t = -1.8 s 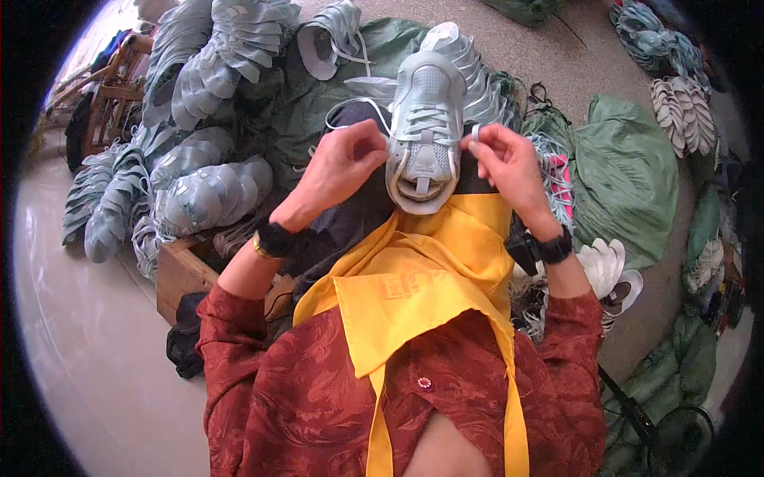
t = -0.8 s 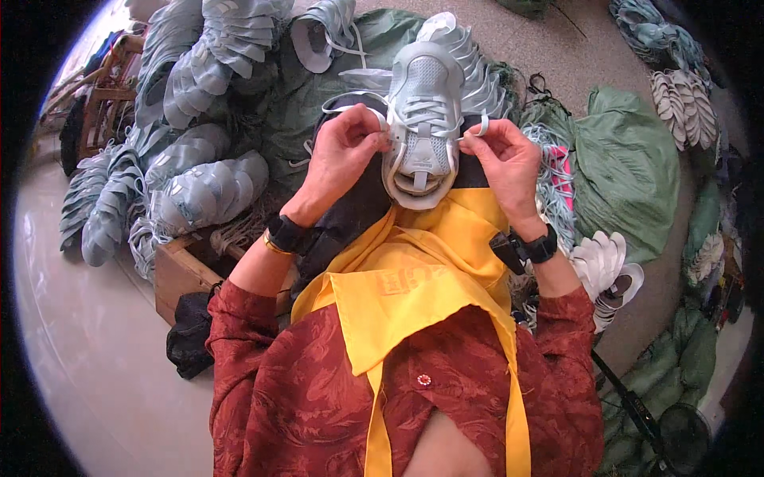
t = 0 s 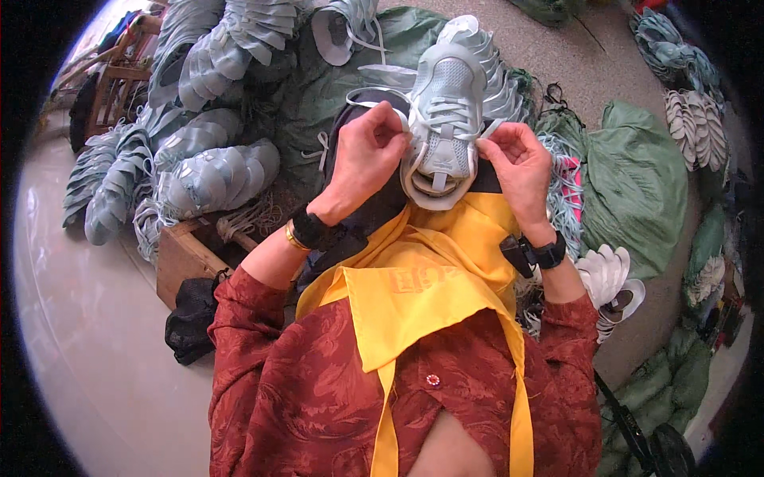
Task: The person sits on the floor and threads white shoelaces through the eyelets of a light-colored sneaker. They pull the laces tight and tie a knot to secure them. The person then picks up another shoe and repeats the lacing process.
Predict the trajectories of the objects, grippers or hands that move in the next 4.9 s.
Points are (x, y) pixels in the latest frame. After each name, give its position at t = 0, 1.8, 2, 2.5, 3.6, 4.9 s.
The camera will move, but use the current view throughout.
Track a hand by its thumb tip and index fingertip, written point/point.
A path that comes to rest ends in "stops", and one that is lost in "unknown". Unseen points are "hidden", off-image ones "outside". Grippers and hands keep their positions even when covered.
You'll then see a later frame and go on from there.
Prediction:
pale flat shoelace: (445, 118) (446, 113) (446, 112) (447, 109) (444, 138) (444, 137)
left hand: (404, 133)/(397, 135) (420, 149)/(415, 136) (420, 150)/(415, 137) (413, 147)/(415, 135) (334, 165)/(322, 181) (408, 126)/(395, 122)
right hand: (481, 140)/(491, 135) (462, 156)/(466, 151) (447, 155)/(452, 150) (438, 147)/(444, 147) (576, 207)/(574, 218) (517, 135)/(512, 138)

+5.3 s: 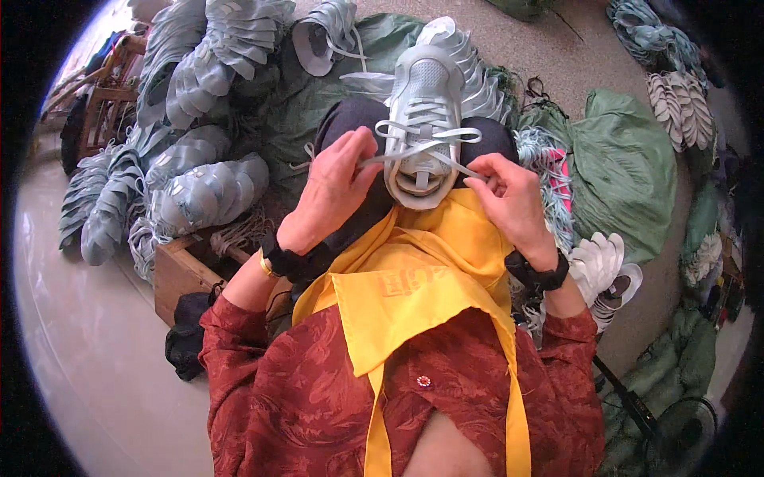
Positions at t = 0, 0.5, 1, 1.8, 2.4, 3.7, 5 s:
pale flat shoelace: (424, 140) (422, 139) (422, 138) (423, 137) (422, 137) (423, 122) (422, 122)
left hand: (377, 166)/(369, 156) (347, 163)/(342, 160) (307, 165)/(303, 164) (273, 171)/(272, 168) (246, 178)/(242, 175) (380, 151)/(375, 152) (383, 150)/(379, 146)
right hand: (471, 180)/(476, 166) (497, 166)/(500, 158) (533, 174)/(532, 164) (566, 185)/(562, 175) (566, 191)/(567, 187) (464, 155)/(467, 153) (474, 164)/(484, 161)

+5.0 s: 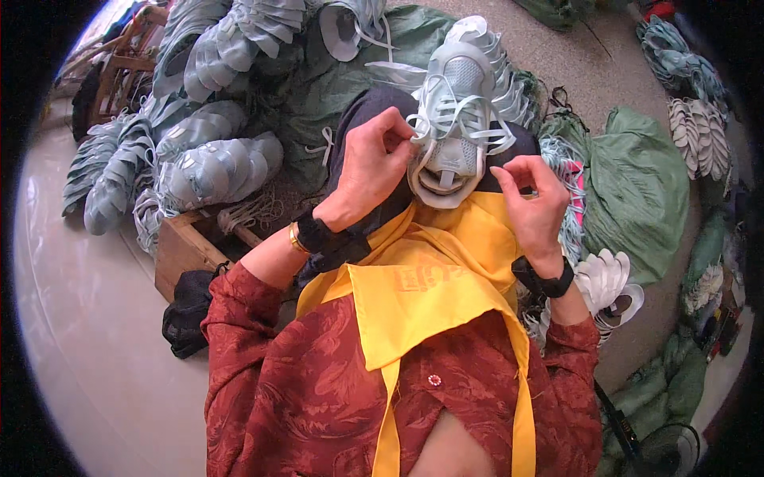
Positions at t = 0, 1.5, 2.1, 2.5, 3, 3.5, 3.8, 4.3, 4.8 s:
left hand: (409, 143)/(406, 138) (420, 152)/(415, 139) (414, 147)/(412, 139) (419, 146)/(412, 142) (416, 140)/(402, 143) (403, 132)/(405, 130) (397, 128)/(400, 126) (397, 134)/(396, 131) (397, 137)/(397, 132)
right hand: (499, 169)/(510, 167) (479, 170)/(477, 162) (434, 150)/(439, 145) (466, 193)/(473, 190) (491, 176)/(493, 175) (495, 161)/(500, 158) (499, 169)/(501, 154) (490, 186)/(491, 175) (523, 163)/(523, 147)

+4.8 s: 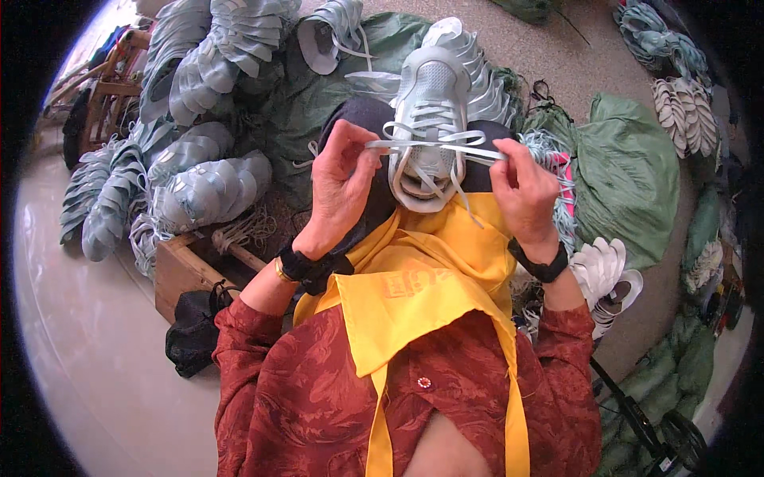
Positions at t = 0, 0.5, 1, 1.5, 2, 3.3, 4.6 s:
light blue sneaker upper: (430, 128) (429, 128) (430, 128) (429, 123) (368, 113) (352, 47) (443, 12)
pale flat shoelace: (430, 138) (427, 139) (426, 132) (421, 116) (315, 78) (304, 12) (419, 27)
left hand: (375, 147)/(374, 142) (358, 155)/(357, 152) (376, 174)/(365, 175) (415, 215)/(419, 189) (370, 184)/(357, 152) (324, 73)/(304, 38) (336, 92)/(328, 88)
right hand: (502, 160)/(501, 144) (458, 173)/(472, 163) (458, 169)/(471, 160) (449, 141)/(465, 138) (445, 194)/(438, 174) (468, 134)/(464, 110) (451, 47)/(453, 38)

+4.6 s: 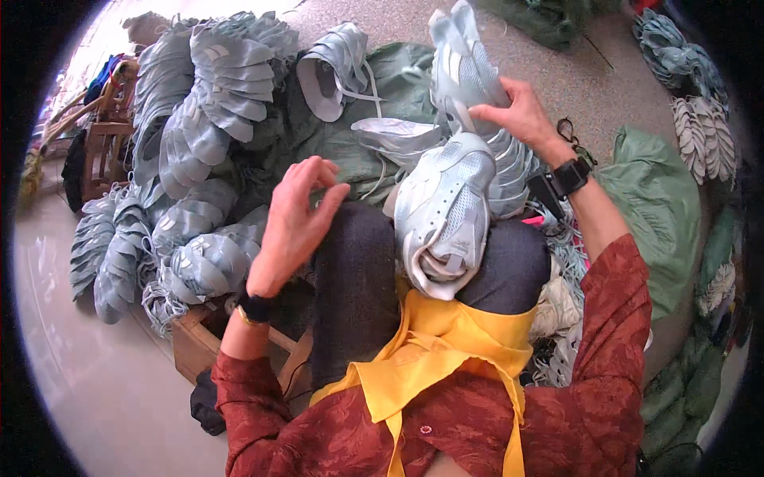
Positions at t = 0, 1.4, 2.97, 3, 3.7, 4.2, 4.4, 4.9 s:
light blue sneaker upper: (466, 69) (397, 112) (390, 123) stops
light blue sneaker upper: (444, 215) (444, 215) (444, 215) (444, 215) (451, 198) (449, 215) (450, 222) (448, 226)
left hand: (339, 188)/(329, 184) (387, 180)/(371, 171) (350, 169)/(346, 165) (363, 177)/(357, 168) (431, 210)/(408, 181) (426, 253)/(404, 225) (428, 258)/(418, 241) (419, 256)/(414, 243)
right hand: (474, 110)/(475, 94) (431, 139)/(416, 124) (502, 170)/(497, 153) (503, 190)/(500, 173) (451, 255)/(472, 190) (463, 270)/(487, 200) (474, 264)/(491, 209) (473, 273)/(475, 239)

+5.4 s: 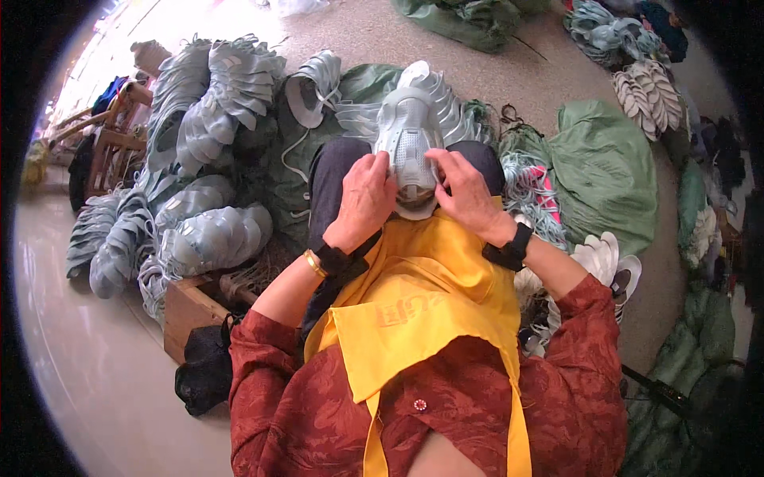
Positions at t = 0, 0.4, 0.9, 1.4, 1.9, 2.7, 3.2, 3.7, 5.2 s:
pale flat shoelace: hidden hidden hidden hidden (514, 194) (495, 165) (462, 195) (482, 198) (419, 168)
left hand: (390, 176)/(385, 168) (391, 179)/(389, 168) (385, 181)/(384, 168) (379, 188)/(378, 177) (378, 183)/(379, 172) (415, 168)/(413, 162) (433, 191)/(429, 200) (407, 192)/(413, 200) (393, 174)/(385, 168)
right hand: (440, 184)/(430, 155) (436, 187)/(423, 158) (500, 187)/(499, 184) (511, 183)/(514, 182) (517, 187)/(517, 190) (443, 195)/(447, 191) (491, 193)/(493, 191) (554, 195)/(552, 199) (437, 175)/(438, 169)

